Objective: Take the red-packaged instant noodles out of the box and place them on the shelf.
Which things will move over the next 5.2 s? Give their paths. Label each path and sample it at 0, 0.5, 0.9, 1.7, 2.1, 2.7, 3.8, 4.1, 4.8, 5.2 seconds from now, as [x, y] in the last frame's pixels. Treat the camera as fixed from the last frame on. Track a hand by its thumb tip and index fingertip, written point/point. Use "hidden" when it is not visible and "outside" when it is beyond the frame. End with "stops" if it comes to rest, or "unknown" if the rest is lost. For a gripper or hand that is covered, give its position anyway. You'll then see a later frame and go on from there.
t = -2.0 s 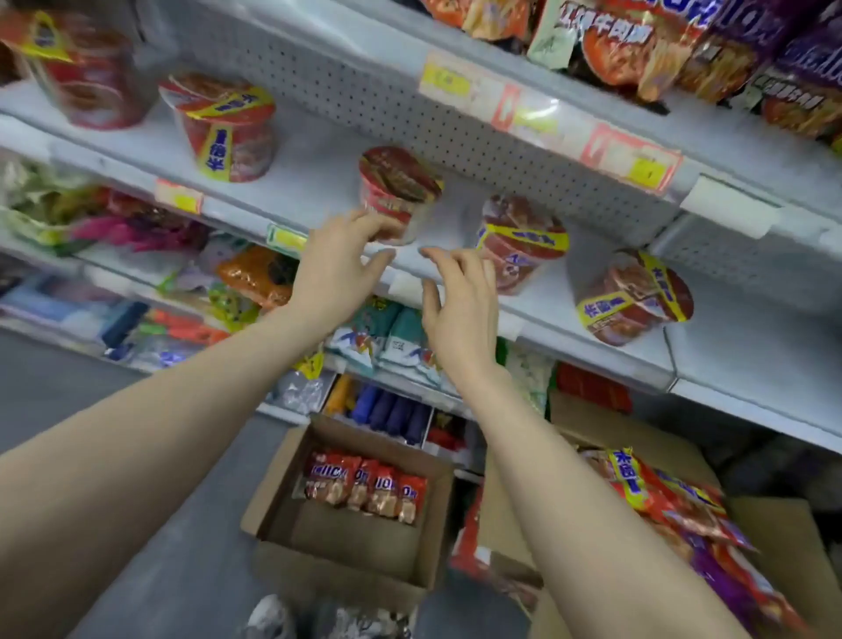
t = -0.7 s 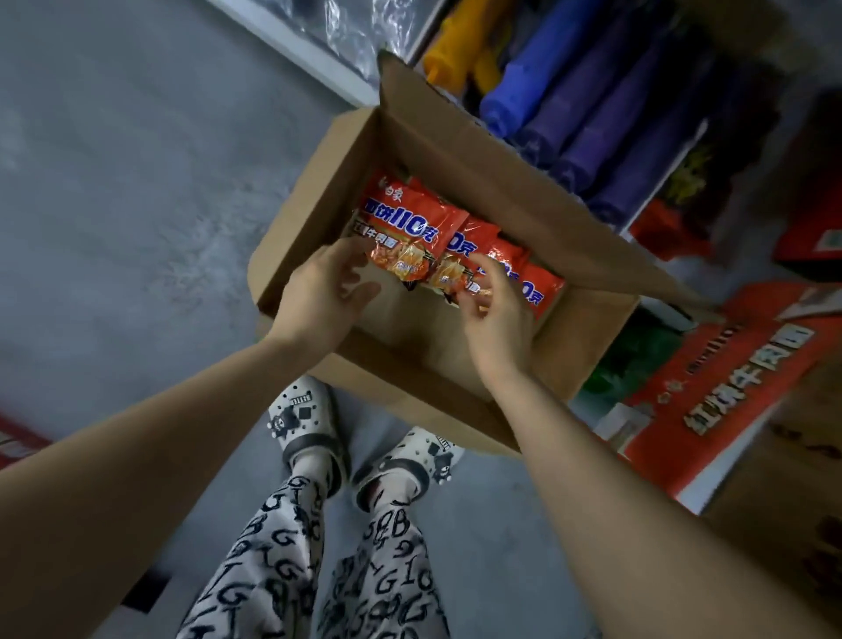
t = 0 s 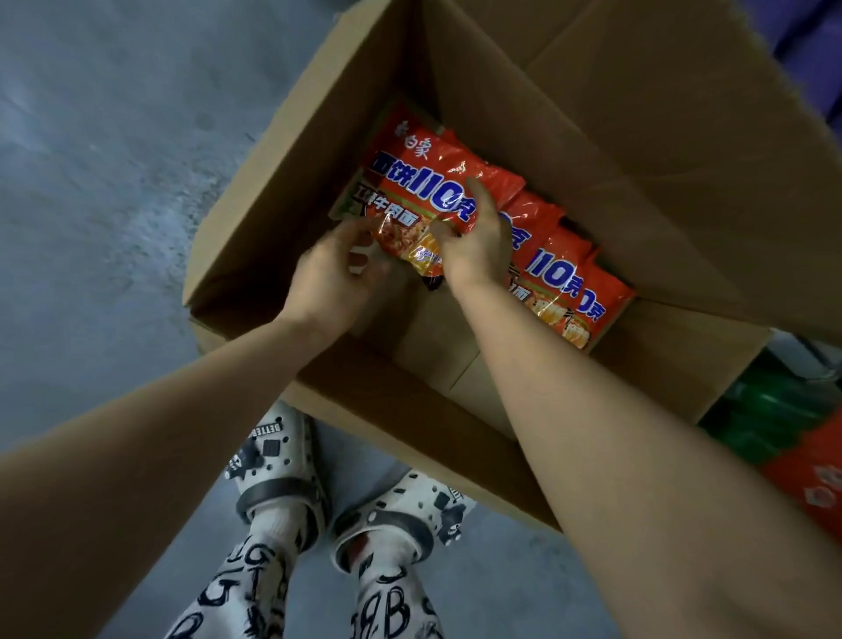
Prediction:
red instant noodle packet: [416, 195] [444, 246] [467, 278] [381, 267] [399, 272] hidden hidden hidden hidden hidden
red instant noodle packet: [513, 224] [513, 224] [513, 224] [463, 210] [480, 221] [658, 349] hidden hidden hidden hidden
left hand: [388, 257]/[374, 214] [377, 263]/[371, 215] [418, 293]/[393, 209] [363, 274]/[343, 198] [369, 279]/[347, 202] [371, 329]/[358, 142] unknown
right hand: [435, 218]/[472, 176] [452, 267]/[475, 210] [474, 304]/[480, 244] [467, 240]/[499, 201] [485, 242]/[502, 195] [636, 376]/[705, 291] unknown

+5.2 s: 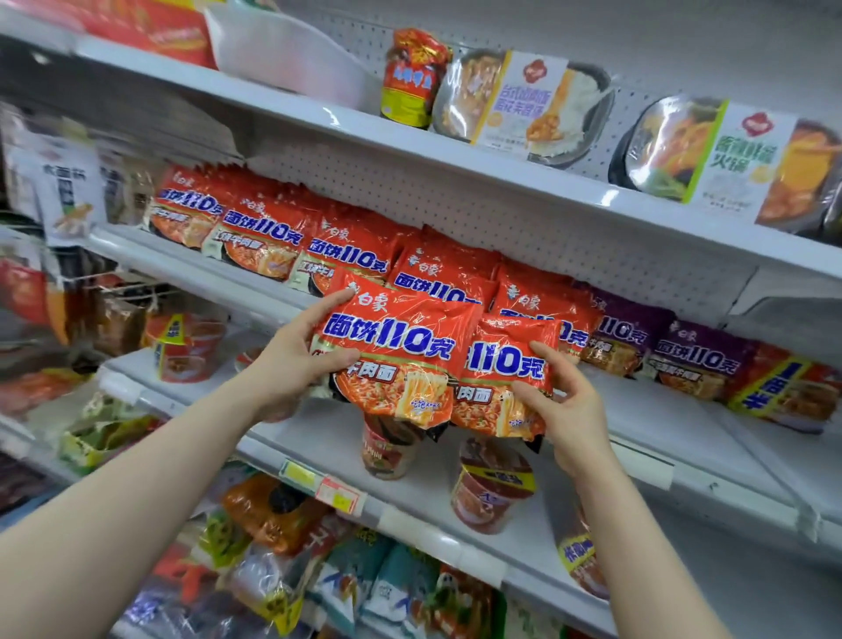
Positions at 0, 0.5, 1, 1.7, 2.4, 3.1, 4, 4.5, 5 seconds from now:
red instant noodle packet: [391, 350] [307, 274] [238, 213] [269, 223] [262, 225] [182, 211] [191, 217] [184, 211] [184, 211]
red instant noodle packet: [500, 374] [409, 299] [332, 251] [341, 268] [333, 265] stops
left hand: [358, 354]/[355, 296] [268, 270]/[265, 219] [195, 210]/[191, 165] [230, 220]/[223, 178] [219, 219]/[219, 178] [142, 199]/[144, 158] [160, 228]/[175, 191] [171, 222]/[184, 199] [279, 269]/[294, 249]
right hand: [514, 385]/[530, 346] [417, 306]/[437, 270] [344, 257]/[362, 224] [308, 288]/[324, 260] [322, 254]/[333, 241] [172, 222]/[216, 190] [165, 226]/[184, 197] [193, 228]/[204, 210] [308, 287]/[323, 273]

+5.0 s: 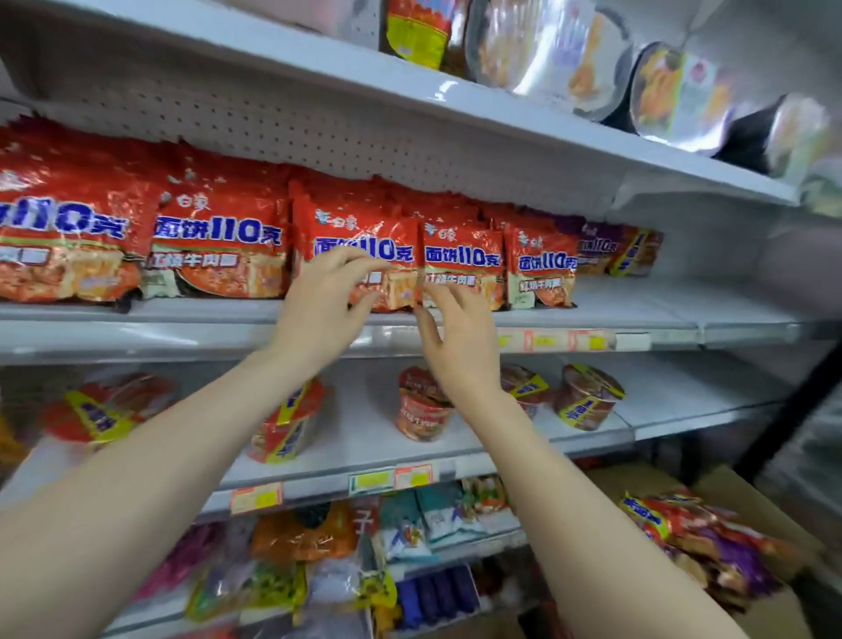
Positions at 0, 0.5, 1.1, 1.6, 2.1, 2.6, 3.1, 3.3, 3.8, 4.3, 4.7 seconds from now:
red instant noodle packet: hidden outside outside outside outside outside outside outside outside outside [505, 600]
red instant noodle packet: hidden outside outside outside outside outside outside outside outside outside [568, 599]
left hand: [373, 296]/[382, 266] [582, 404]/[592, 380] [554, 552]/[560, 535] outside/[525, 632] outside outside outside outside outside outside/[456, 637] [487, 603]/[476, 564]
right hand: [423, 307]/[425, 285] [619, 415]/[615, 393] [596, 552]/[595, 533] outside/[557, 633] outside outside outside outside outside outside [582, 620]/[568, 578]

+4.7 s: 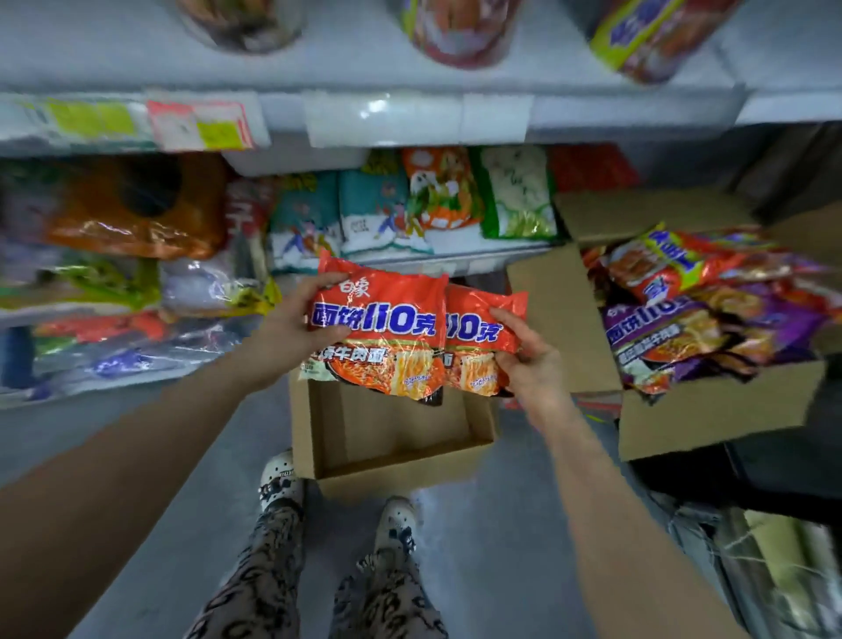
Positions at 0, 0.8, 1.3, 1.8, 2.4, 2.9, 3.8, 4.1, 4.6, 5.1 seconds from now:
red instant noodle packet: [479, 339] outside hidden hidden hidden hidden hidden hidden hidden hidden

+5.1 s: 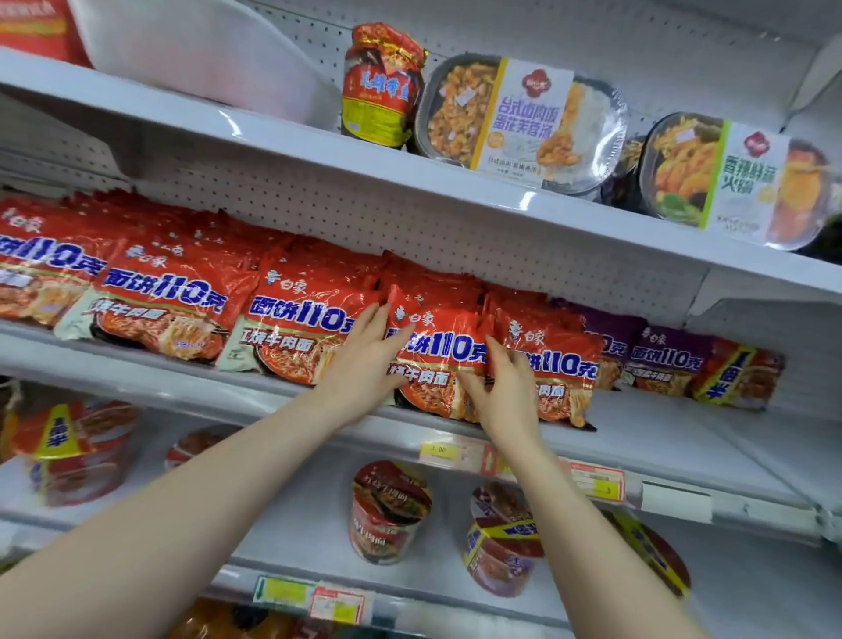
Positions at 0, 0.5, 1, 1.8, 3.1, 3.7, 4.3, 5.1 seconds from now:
left hand: [409, 375]/[414, 311] [403, 378]/[435, 329] [384, 364]/[440, 323] [287, 363]/[306, 305] [145, 334]/[163, 275] [142, 333]/[169, 272] [105, 318]/[129, 268] [17, 305]/[36, 247]
right hand: [461, 369]/[490, 335] [442, 399]/[439, 345] [440, 387]/[452, 328] [330, 372]/[330, 321] [166, 331]/[186, 282] [182, 338]/[185, 282] [131, 306]/[157, 265] [66, 316]/[61, 269]

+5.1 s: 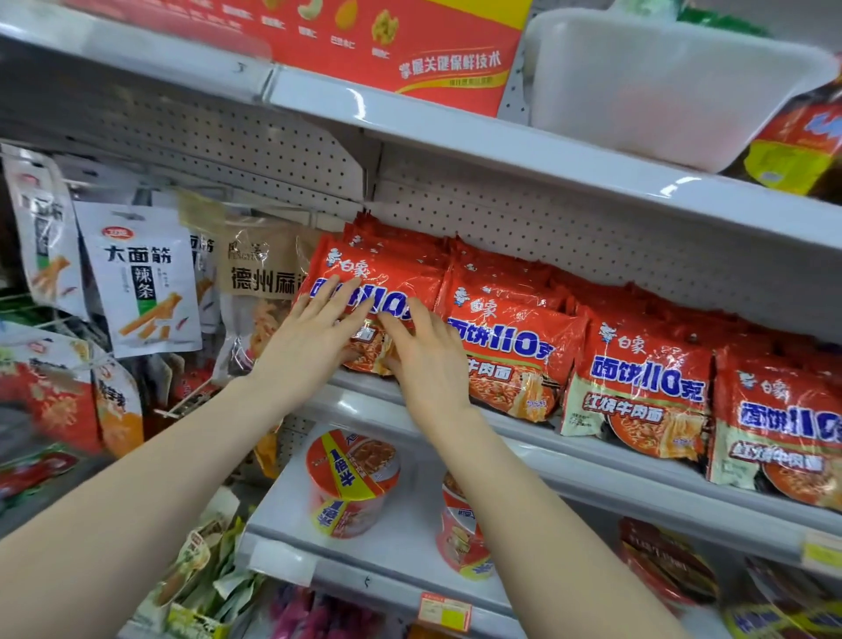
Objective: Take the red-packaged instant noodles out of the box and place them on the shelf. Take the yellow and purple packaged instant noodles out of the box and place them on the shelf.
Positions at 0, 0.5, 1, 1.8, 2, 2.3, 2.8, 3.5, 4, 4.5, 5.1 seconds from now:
left hand: [348, 355]/[366, 297] [419, 343]/[429, 295] [660, 447]/[682, 401] outside outside outside outside outside outside outside outside
right hand: [391, 368]/[388, 320] [462, 367]/[466, 316] [723, 476]/[741, 421] outside outside outside outside outside outside outside outside

